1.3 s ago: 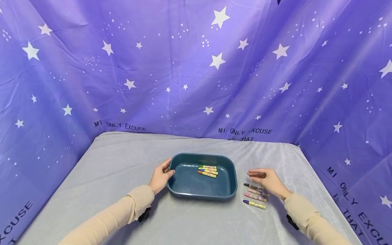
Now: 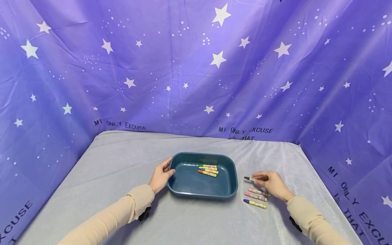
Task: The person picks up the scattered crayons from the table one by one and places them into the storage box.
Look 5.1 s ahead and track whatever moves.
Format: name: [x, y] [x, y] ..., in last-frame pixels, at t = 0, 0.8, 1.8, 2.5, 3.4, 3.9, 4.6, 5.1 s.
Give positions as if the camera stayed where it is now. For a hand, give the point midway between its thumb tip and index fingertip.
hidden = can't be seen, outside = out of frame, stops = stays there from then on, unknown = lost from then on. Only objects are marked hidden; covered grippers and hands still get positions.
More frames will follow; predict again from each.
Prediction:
black crayon: [254, 180] [241, 164] [212, 168] [207, 172] [201, 192] stops
right hand: [256, 180] [245, 163] [213, 168] [207, 172] [208, 171] [209, 167] [239, 169] [252, 178]

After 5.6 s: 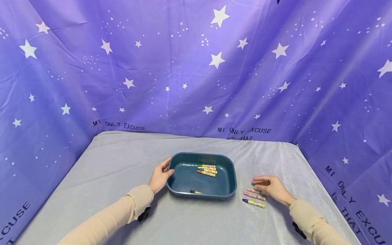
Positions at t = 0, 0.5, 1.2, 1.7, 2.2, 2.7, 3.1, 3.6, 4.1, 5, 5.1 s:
pale pink crayon: [257, 191] [256, 191] [256, 190] [254, 180] [241, 168] [223, 165] [212, 167] [207, 170] [205, 173] [202, 191] [202, 191]
right hand: [257, 185] [258, 189] [258, 190] [254, 180] [242, 169] [224, 165] [215, 168] [207, 171] [205, 172] [205, 170] [206, 169]

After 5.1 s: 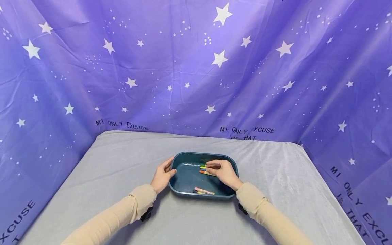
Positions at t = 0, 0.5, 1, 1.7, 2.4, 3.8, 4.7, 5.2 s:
bright pink crayon: [258, 196] [258, 196] [258, 196] [258, 196] [258, 197] [253, 172] [226, 167] [217, 168]
right hand: [209, 169] [228, 168] [247, 174] [258, 190] [257, 195] [253, 171] [226, 166] [217, 168]

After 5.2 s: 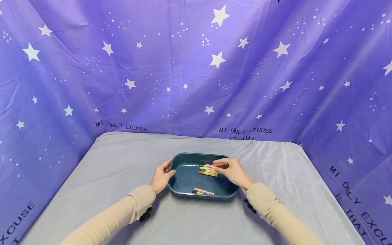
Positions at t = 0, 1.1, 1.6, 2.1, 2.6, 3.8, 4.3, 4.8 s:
bright pink crayon: [215, 167] [209, 173] [206, 188] stops
right hand: [216, 168] [209, 173] [209, 173] [213, 169] [237, 170] [257, 199] [255, 204] [254, 199]

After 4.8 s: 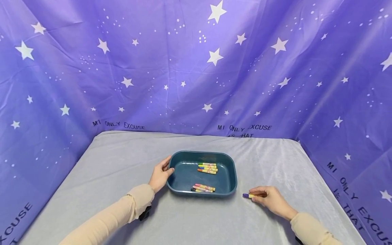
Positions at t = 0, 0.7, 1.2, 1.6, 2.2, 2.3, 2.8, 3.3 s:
purple crayon with yellow wrapper: [254, 197] [247, 173] [231, 166] [219, 164] [207, 168] [206, 170] [206, 174] [207, 174]
right hand: [253, 196] [248, 174] [232, 165] [219, 164] [207, 168] [206, 170] [207, 170] [206, 167]

